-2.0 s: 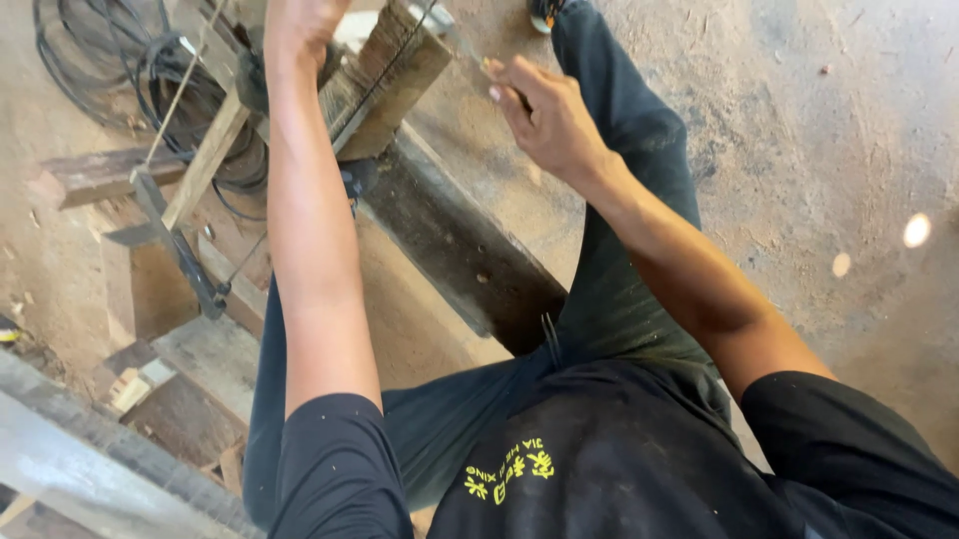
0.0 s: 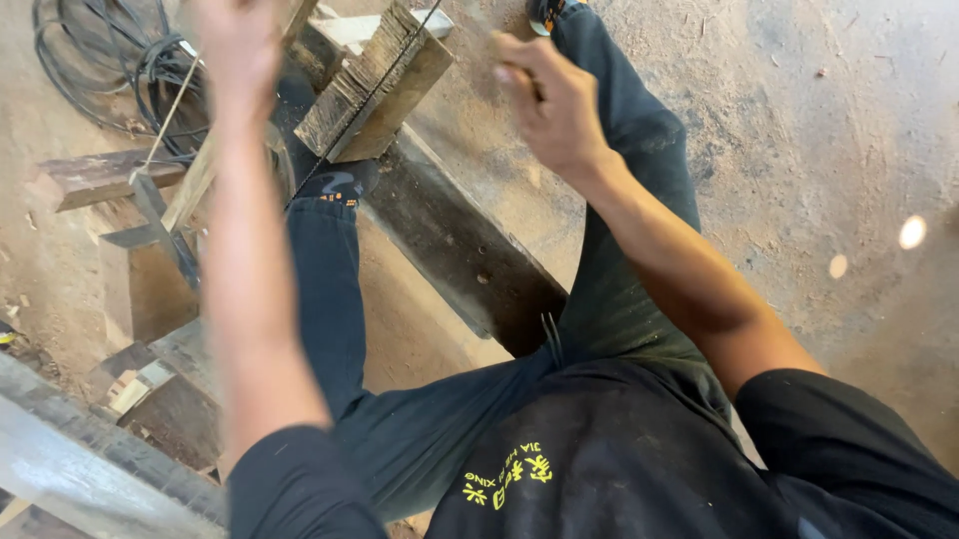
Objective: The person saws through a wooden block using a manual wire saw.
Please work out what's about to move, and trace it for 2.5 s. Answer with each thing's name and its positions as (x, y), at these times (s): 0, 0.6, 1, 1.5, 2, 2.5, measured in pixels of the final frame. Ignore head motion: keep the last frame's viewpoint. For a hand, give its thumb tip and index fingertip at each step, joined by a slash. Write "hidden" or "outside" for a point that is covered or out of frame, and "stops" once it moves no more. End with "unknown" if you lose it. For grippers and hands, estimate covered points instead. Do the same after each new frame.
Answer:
wooden frame saw: (201, 168) (241, 128) (239, 130) (238, 133) (235, 134) (231, 136)
metal file with wooden handle: (477, 33) (482, 77) (475, 83) (501, 61) stops
left hand: outside (199, 278)/(215, 287) (206, 271)/(220, 291) (212, 268)/(222, 287) (211, 268)/(216, 289) (209, 262)/(218, 281)
right hand: (501, 68)/(494, 52) (519, 128)/(518, 129) (512, 134)/(513, 140) (532, 108)/(533, 112) (538, 107)/(537, 115) (530, 111)/(534, 123)

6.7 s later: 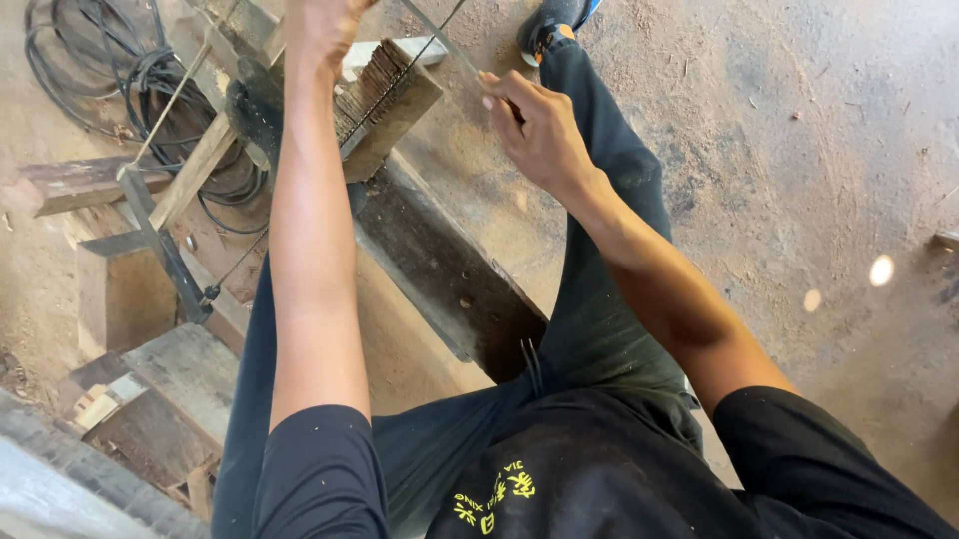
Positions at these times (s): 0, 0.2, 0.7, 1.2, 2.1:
metal file with wooden handle: (451, 49) (479, 86) (451, 59) (463, 78) (442, 51)
right hand: (487, 102)/(483, 98) (516, 135)/(509, 126) (481, 104)/(495, 116) (502, 131)/(494, 116) (472, 101)/(481, 111)

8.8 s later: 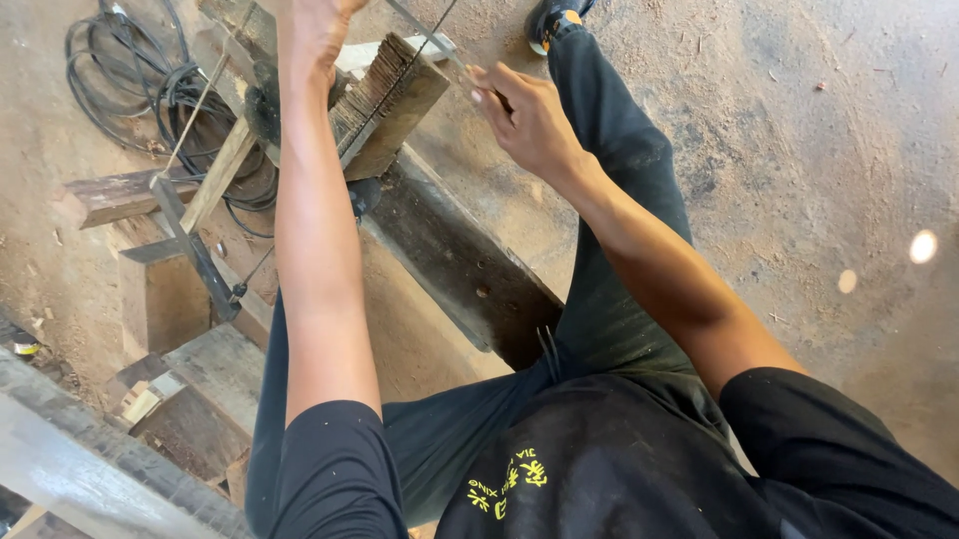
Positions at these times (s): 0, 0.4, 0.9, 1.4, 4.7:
metal file with wooden handle: (439, 45) (475, 84) (442, 56) (446, 52) (434, 58)
left hand: outside (415, 33)/(413, 28) unknown
right hand: (473, 93)/(490, 104) (516, 135)/(519, 138) (476, 104)/(476, 96) (483, 102)/(490, 111) (467, 102)/(477, 106)

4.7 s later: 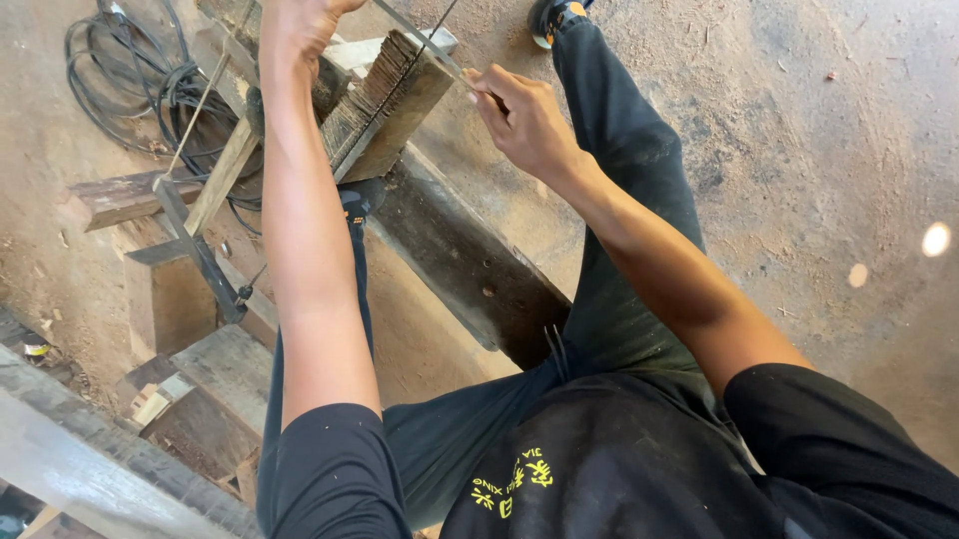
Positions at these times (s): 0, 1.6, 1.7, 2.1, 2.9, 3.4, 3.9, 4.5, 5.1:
metal file with wooden handle: (435, 49) (477, 92) (468, 85) (430, 51) (475, 91) (445, 66) (449, 59) (456, 76) (435, 59)
right hand: (469, 95)/(479, 99) (520, 144)/(519, 139) (510, 132)/(511, 130) (465, 97)/(477, 106) (525, 144)/(525, 145) (484, 113)/(493, 119) (488, 115)/(495, 114) (496, 123)/(498, 124) (464, 94)/(455, 77)

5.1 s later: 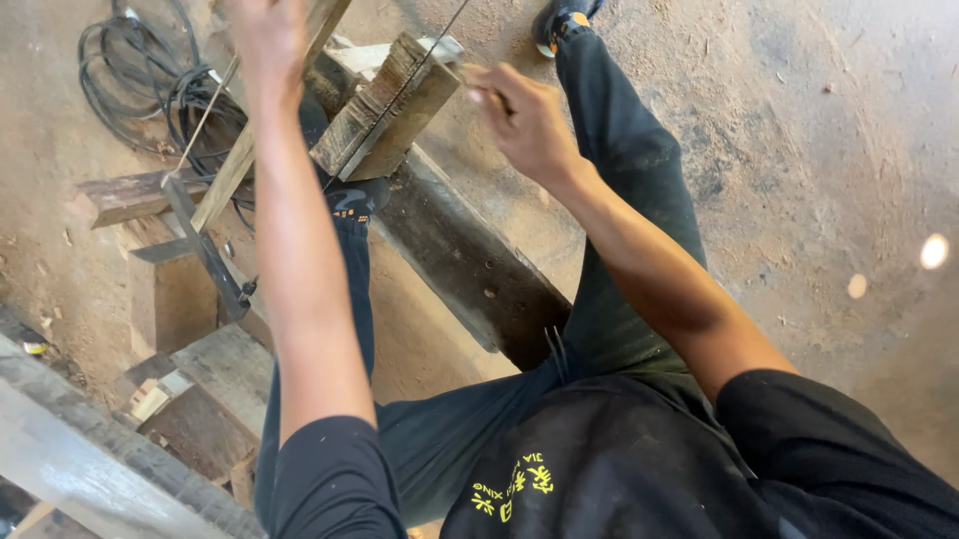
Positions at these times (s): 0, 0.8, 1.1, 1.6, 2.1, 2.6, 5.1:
wooden frame saw: (273, 117) (247, 149) (245, 147) (251, 140) (253, 135) (249, 144) (249, 144)
metal file with wooden handle: (444, 60) (468, 101) (470, 101) (493, 65) (493, 60) (495, 56) (478, 34)
left hand: (292, 3)/outside (232, 263)/(239, 282) (215, 272)/(220, 288) (226, 255)/(231, 270) (229, 249)/(236, 264) (315, 103)/(327, 102) outside
right hand: (471, 94)/(463, 78) (501, 148)/(504, 155) (506, 148)/(506, 148) (528, 116)/(525, 120) (529, 111)/(527, 118) (533, 108)/(534, 114) (517, 84)/(514, 80)

